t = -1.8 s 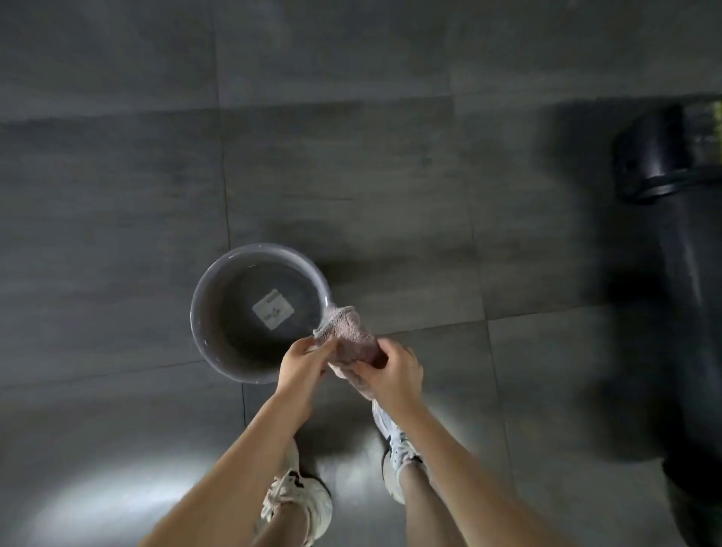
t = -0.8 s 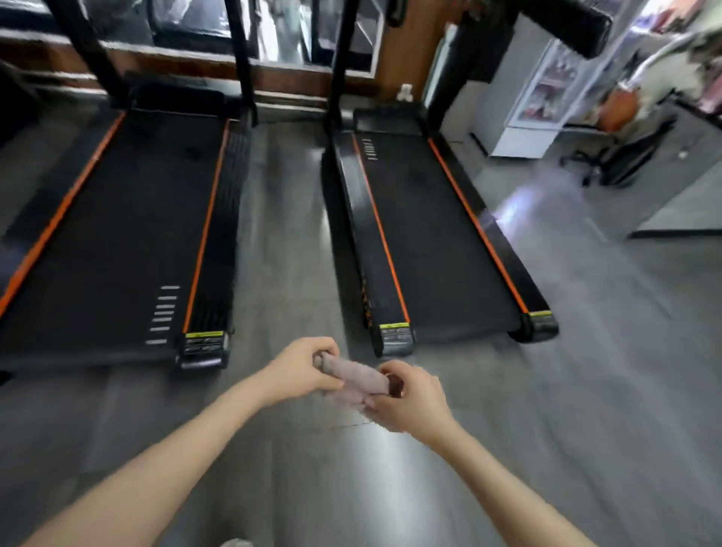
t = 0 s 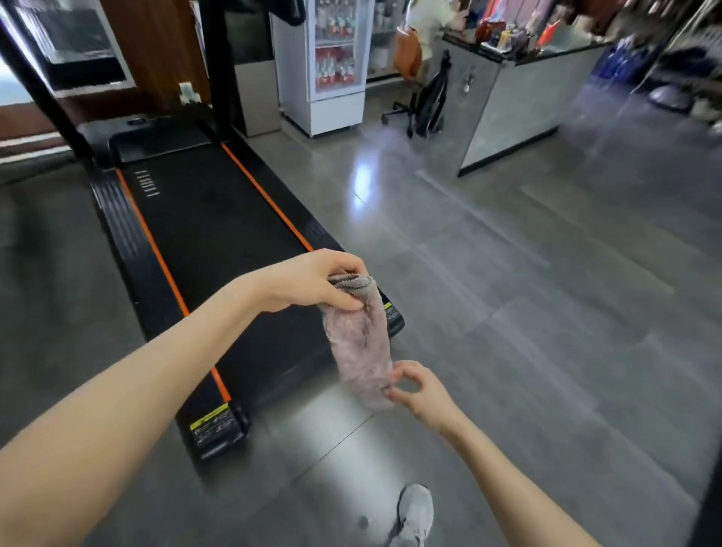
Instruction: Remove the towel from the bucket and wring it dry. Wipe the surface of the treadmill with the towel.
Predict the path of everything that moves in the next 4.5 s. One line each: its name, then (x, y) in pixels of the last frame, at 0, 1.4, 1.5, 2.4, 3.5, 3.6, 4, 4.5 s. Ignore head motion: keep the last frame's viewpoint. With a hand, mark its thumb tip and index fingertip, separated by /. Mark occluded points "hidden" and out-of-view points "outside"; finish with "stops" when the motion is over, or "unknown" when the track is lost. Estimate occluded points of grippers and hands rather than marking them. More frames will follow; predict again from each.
small pinkish-grey towel: (360, 338) (399, 147) (392, 144) (258, 166) (225, 187) (224, 184) (206, 152) (192, 153)
left hand: (360, 307)/(361, 297) (395, 120)/(398, 122) (385, 128)/(387, 127) (290, 210)/(285, 209) (239, 200)/(234, 196) (240, 195)/(236, 192) (235, 184)/(227, 185) (222, 182)/(217, 191)
right hand: (378, 393)/(383, 386) (397, 141)/(390, 154) (390, 139)/(382, 149) (261, 166)/(256, 166) (230, 186)/(226, 190) (230, 182)/(225, 187) (213, 158)/(205, 159) (198, 157)/(187, 157)

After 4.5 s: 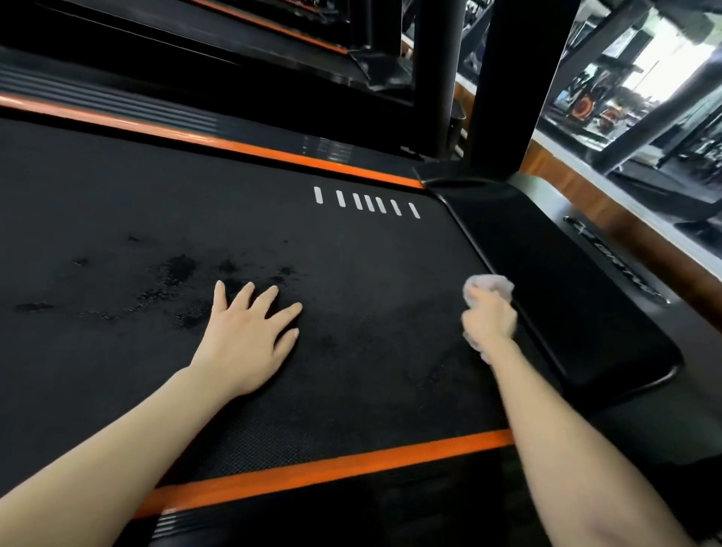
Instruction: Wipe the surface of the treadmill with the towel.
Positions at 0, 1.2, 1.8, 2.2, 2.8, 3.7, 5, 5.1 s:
small pinkish-grey towel: (487, 297) (413, 288) (502, 308) (447, 240) (335, 219) (432, 200) (379, 242) (303, 278)
left hand: (294, 331)/(285, 321) (302, 297)/(295, 286) (302, 296)/(295, 284) (302, 248)/(294, 233) (303, 233)/(293, 214) (301, 240)/(285, 231) (198, 309)/(193, 300) (199, 306)/(197, 296)
right hand: (477, 314)/(468, 285) (436, 315)/(413, 297) (518, 339)/(490, 302) (439, 258)/(433, 237) (358, 242)/(332, 219) (443, 219)/(429, 198) (379, 265)/(372, 237) (321, 303)/(308, 278)

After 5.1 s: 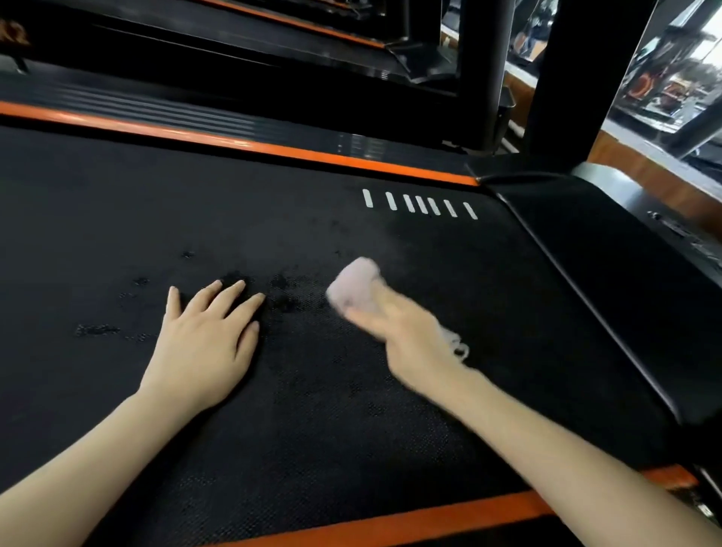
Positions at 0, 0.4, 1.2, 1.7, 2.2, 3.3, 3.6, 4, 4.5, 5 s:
small pinkish-grey towel: (360, 291) (369, 231) (420, 214) (346, 189) (345, 172) (301, 226) (234, 398) (190, 374) (399, 392) (407, 444)
left hand: (256, 325)/(251, 311) (253, 325)/(251, 312) (242, 244)/(240, 230) (247, 239)/(239, 236) (246, 239)/(237, 233) (181, 263)/(190, 244) (148, 338)/(158, 313) (130, 386)/(147, 347) (131, 374)/(144, 344) (134, 382)/(148, 350)
right hand: (380, 319)/(365, 291) (381, 261)/(365, 232) (418, 236)/(409, 210) (365, 220)/(340, 190) (325, 183)/(316, 166) (340, 251)/(298, 228) (309, 416)/(234, 431) (254, 393)/(187, 385) (435, 431)/(383, 383) (431, 468)/(402, 374)

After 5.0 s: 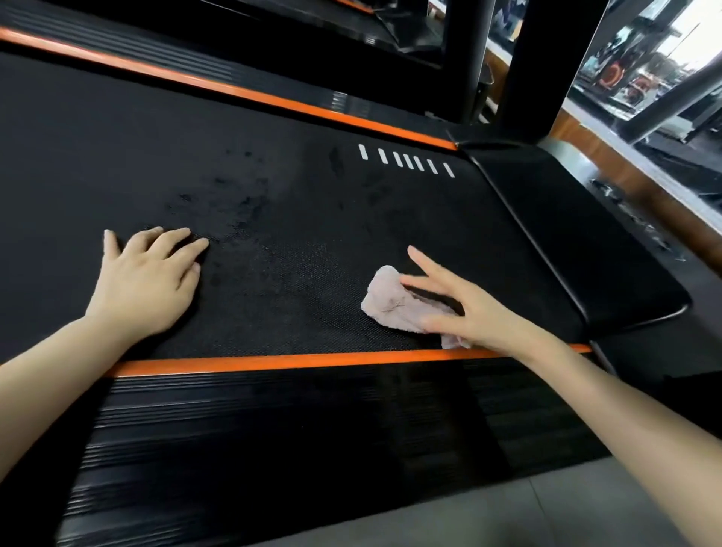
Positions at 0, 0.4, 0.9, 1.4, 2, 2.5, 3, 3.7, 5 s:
small pinkish-grey towel: (402, 306) (379, 300) (316, 323) (262, 299) (276, 204) (267, 184) (268, 183) (222, 107) (166, 181)
left hand: (200, 265)/(199, 251) (199, 266)/(198, 251) (199, 262)/(202, 243) (171, 235)/(177, 216) (162, 189)/(165, 170) (164, 190)/(168, 168) (167, 172)/(176, 150) (244, 133)/(234, 102) (39, 186)/(91, 180)
right hand: (417, 323)/(400, 258) (372, 316)/(355, 273) (329, 345)/(298, 322) (251, 313)/(223, 303) (247, 200)/(265, 158) (277, 192)/(262, 176) (269, 192)/(252, 161) (207, 26)/(235, 46) (155, 117)/(97, 97)

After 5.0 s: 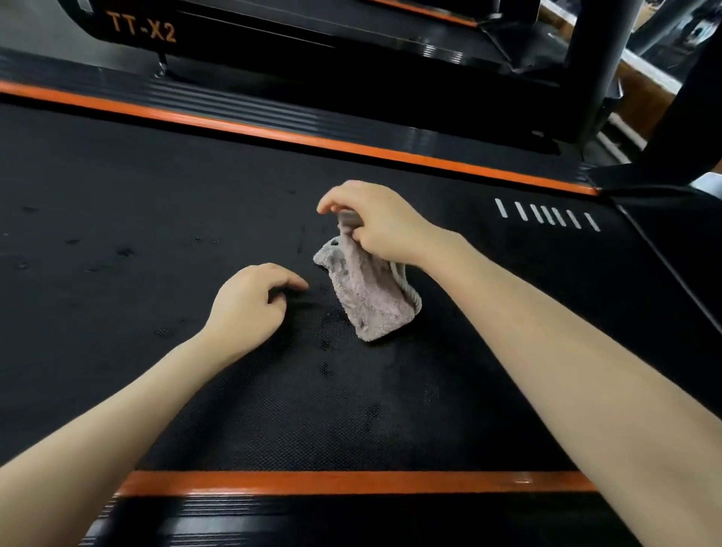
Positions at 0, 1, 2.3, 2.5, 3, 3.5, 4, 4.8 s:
small pinkish-grey towel: (370, 286) (383, 314) (463, 207) (368, 261) (460, 205) (455, 203) (413, 191) (346, 167)
left hand: (272, 292)/(306, 282) (296, 321)/(342, 296) (350, 231)/(346, 207) (340, 227)/(333, 204) (339, 227)/(334, 210) (322, 220)/(323, 202) (308, 215)/(301, 197) (306, 213)/(302, 193)
right hand: (365, 230)/(320, 214) (400, 285)/(382, 276) (459, 215)/(460, 215) (375, 264)/(355, 251) (442, 206)/(460, 188) (449, 211)/(463, 189) (418, 207)/(406, 197) (368, 180)/(344, 176)

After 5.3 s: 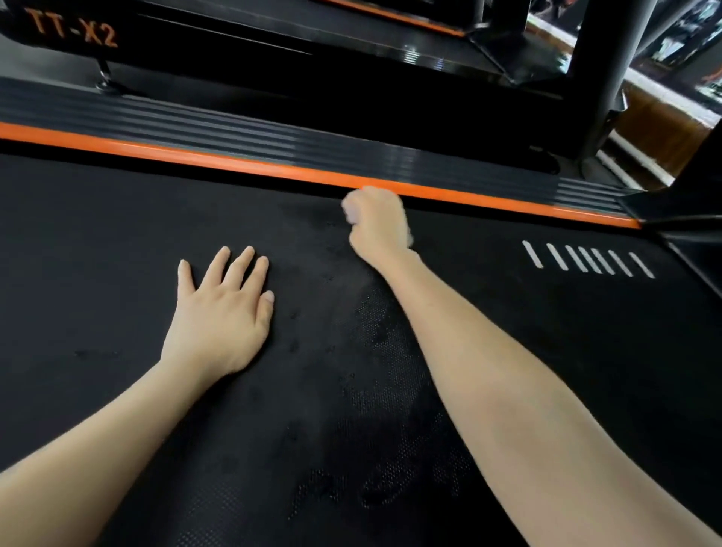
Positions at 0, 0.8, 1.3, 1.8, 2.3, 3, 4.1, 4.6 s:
small pinkish-grey towel: (360, 211) (458, 346) (466, 405) outside outside outside (449, 417) (290, 392)
left hand: (269, 291)/(261, 253) (215, 415)/(223, 357) (201, 494)/(211, 410) (200, 488)/(210, 419) (199, 496)/(207, 417) (198, 496)/(209, 418) (150, 456)/(175, 392) (171, 389)/(184, 329)
right hand: (373, 234)/(356, 231) (450, 362)/(432, 355) (486, 430)/(446, 417) outside outside outside (480, 423)/(442, 401) (316, 414)/(267, 415)

